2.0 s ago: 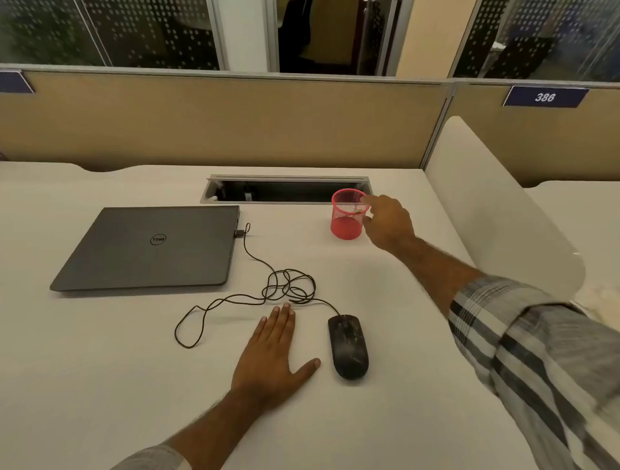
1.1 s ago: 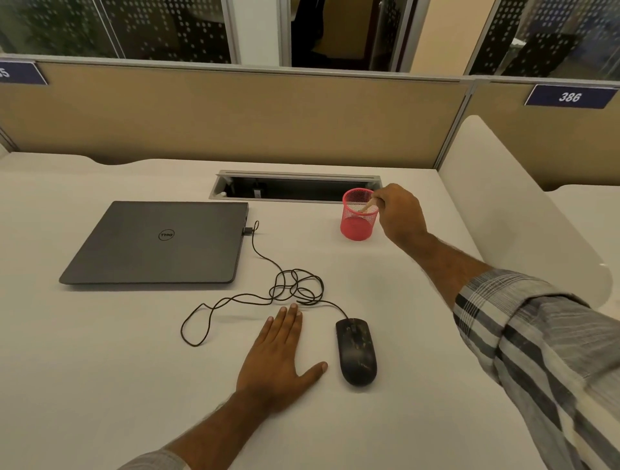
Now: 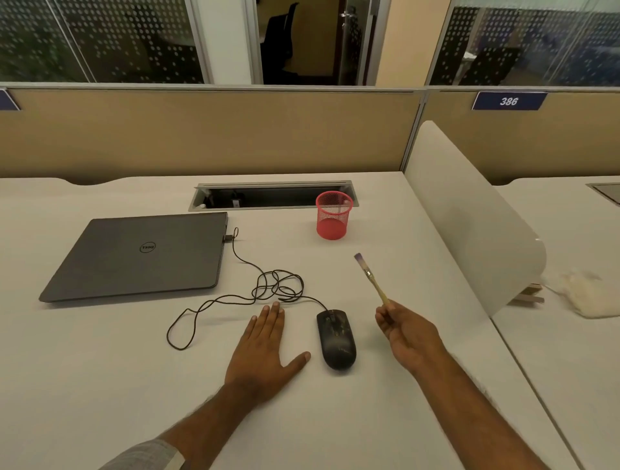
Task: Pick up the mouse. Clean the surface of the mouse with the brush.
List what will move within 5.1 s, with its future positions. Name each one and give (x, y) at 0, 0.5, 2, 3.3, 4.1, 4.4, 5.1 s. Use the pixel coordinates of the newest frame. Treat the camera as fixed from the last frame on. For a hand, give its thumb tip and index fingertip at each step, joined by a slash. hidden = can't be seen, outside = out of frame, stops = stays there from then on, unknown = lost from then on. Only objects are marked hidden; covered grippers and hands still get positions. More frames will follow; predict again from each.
small wooden-handled paintbrush: (375, 284) (378, 296) (342, 319) outside outside outside outside
black wired computer mouse: (336, 339) (336, 339) (314, 360) outside outside outside outside
left hand: (305, 349)/(279, 302) (331, 368)/(302, 308) (318, 413)/(302, 320) outside outside outside outside
right hand: (386, 306)/(382, 305) (386, 322)/(380, 321) (351, 350)/(344, 352) outside outside outside outside

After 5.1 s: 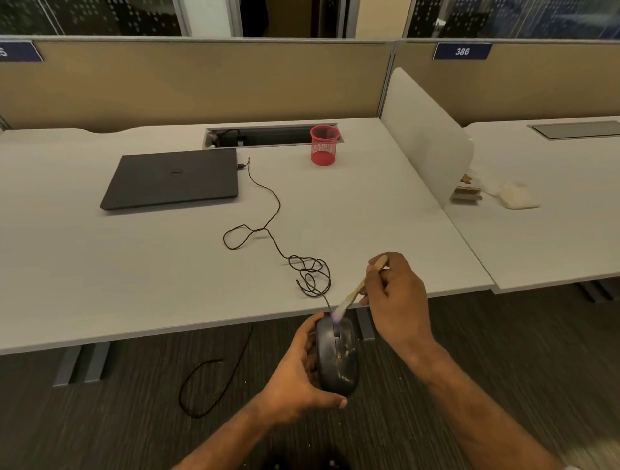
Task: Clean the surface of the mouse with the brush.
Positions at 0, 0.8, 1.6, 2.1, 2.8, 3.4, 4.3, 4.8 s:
small wooden-handled paintbrush: (359, 289) (376, 294) (380, 300) (381, 302) (379, 295) (390, 304) stops
black wired computer mouse: (337, 354) (337, 354) (335, 347) (335, 345) (336, 347) (333, 341) (330, 332) (329, 331)
left hand: (345, 405)/(327, 315) (341, 409)/(324, 317) (340, 399)/(319, 309) (339, 398)/(320, 308) (342, 400)/(323, 310) (339, 396)/(318, 305) (335, 385)/(316, 298) (333, 381)/(315, 296)
right hand: (369, 267)/(368, 267) (390, 276)/(388, 272) (399, 282)/(394, 279) (400, 284)/(397, 281) (396, 277)/(395, 274) (409, 288)/(405, 284) (407, 287)/(404, 283) (412, 287)/(408, 281)

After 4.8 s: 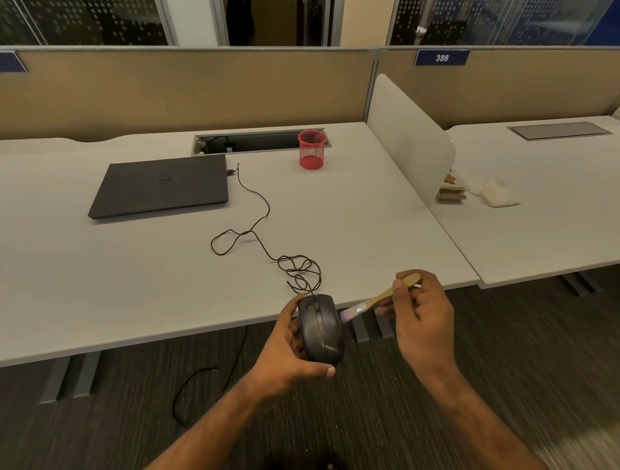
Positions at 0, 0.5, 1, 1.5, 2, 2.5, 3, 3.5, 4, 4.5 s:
small wooden-handled paintbrush: (380, 298) (379, 297) (375, 302) (368, 308) (368, 308) (369, 306) (367, 296) (376, 292) (380, 285) (364, 271)
black wired computer mouse: (321, 329) (321, 329) (321, 325) (318, 320) (318, 313) (315, 309) (316, 310) (323, 318) (332, 325) (334, 327)
left hand: (326, 379)/(306, 297) (326, 378)/(306, 295) (330, 375)/(308, 294) (329, 368)/(306, 290) (329, 361)/(304, 286) (328, 356)/(302, 282) (328, 358)/(304, 282) (330, 366)/(310, 288) (338, 372)/(320, 294) (341, 373)/(322, 296)
right hand: (398, 282)/(395, 277) (398, 281)/(395, 276) (394, 287)/(389, 282) (385, 294)/(381, 289) (384, 297)/(380, 289) (388, 292)/(383, 288) (389, 278)/(381, 277) (395, 276)/(390, 274) (397, 271)/(393, 267) (375, 255)/(376, 250)

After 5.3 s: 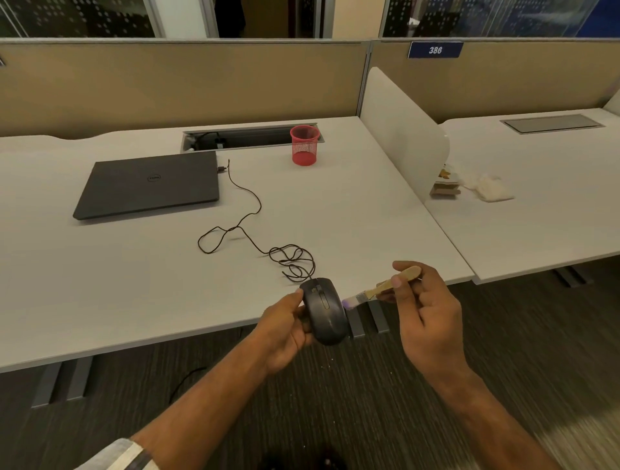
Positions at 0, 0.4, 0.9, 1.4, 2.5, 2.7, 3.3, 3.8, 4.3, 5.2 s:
small wooden-handled paintbrush: (382, 288) (364, 312) (364, 308) (365, 304) (367, 299) (352, 313) (354, 319) (376, 308) (383, 309) (366, 302)
black wired computer mouse: (325, 311) (329, 298) (329, 299) (328, 298) (334, 304) (337, 307) (337, 309) (338, 316) (339, 329) (346, 338)
left hand: (302, 293)/(318, 293) (309, 281)/(322, 284) (310, 285)/(321, 286) (310, 285)/(318, 285) (314, 288)/(325, 289) (317, 290)/(330, 293) (317, 292)/(329, 294) (322, 298)/(333, 302) (346, 357)/(340, 319) (356, 374)/(352, 345)
right hand: (398, 280)/(393, 265) (371, 315)/(365, 305) (372, 313)/(366, 299) (371, 308)/(366, 296) (373, 302)/(369, 292) (358, 318)/(353, 308) (362, 322)/(356, 312) (385, 305)/(378, 297) (393, 301)/(387, 293) (372, 294)/(370, 286)

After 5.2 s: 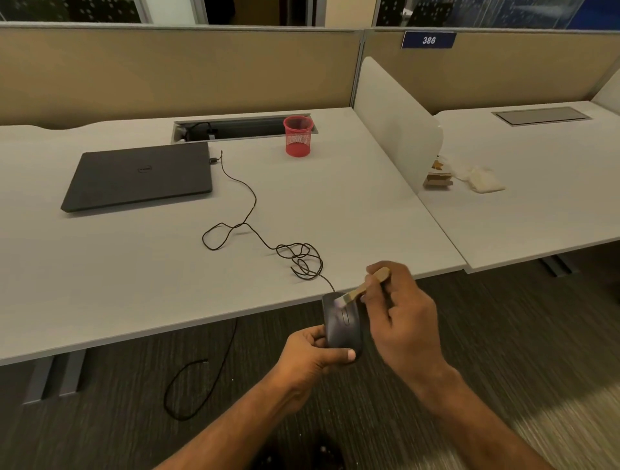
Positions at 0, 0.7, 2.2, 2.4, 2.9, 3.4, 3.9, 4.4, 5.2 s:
small wooden-handled paintbrush: (361, 289) (351, 284) (341, 292) (351, 271) (359, 275) (357, 270) (361, 274) (359, 269) (356, 294)
black wired computer mouse: (342, 326) (346, 331) (350, 339) (348, 338) (346, 339) (345, 338) (344, 339) (344, 337) (343, 332)
left hand: (352, 361)/(347, 333) (355, 363)/(350, 335) (353, 376)/(352, 345) (353, 374)/(350, 343) (350, 373)/(348, 344) (351, 372)/(349, 342) (350, 374)/(349, 344) (350, 373)/(349, 343) (351, 363)/(350, 337)
right hand: (368, 280)/(366, 273) (352, 273)/(354, 270) (341, 271)/(337, 272) (357, 258)/(353, 257) (366, 259)/(363, 258) (363, 254)/(363, 254) (371, 258)/(368, 259) (367, 253)/(364, 253) (365, 278)/(361, 275)

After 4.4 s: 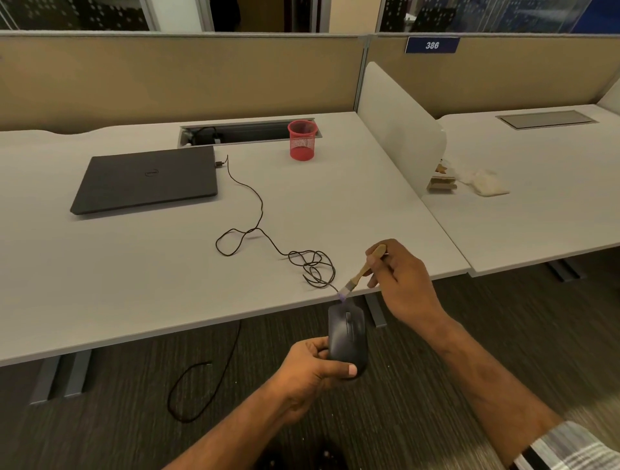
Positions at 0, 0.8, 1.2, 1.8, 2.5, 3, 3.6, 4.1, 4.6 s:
small wooden-handled paintbrush: (362, 271) (359, 296) (365, 295) (373, 281) (372, 282) (390, 282) (389, 280) (362, 318) (369, 309)
black wired computer mouse: (348, 339) (347, 334) (341, 332) (346, 335) (350, 341) (343, 333) (345, 322) (342, 289) (341, 284)
left hand: (353, 375)/(352, 345) (354, 366)/(353, 340) (348, 364)/(347, 340) (351, 369)/(351, 340) (356, 375)/(355, 345) (352, 368)/(350, 339) (334, 309)/(345, 311) (330, 274)/(338, 283) (329, 270)/(336, 278)
right hand: (370, 255)/(368, 256) (368, 280)/(365, 277) (370, 284)/(368, 281) (381, 264)/(378, 261) (380, 267)/(376, 265) (401, 263)/(398, 263) (402, 275)/(398, 264) (368, 318)/(360, 310) (377, 307)/(368, 300)

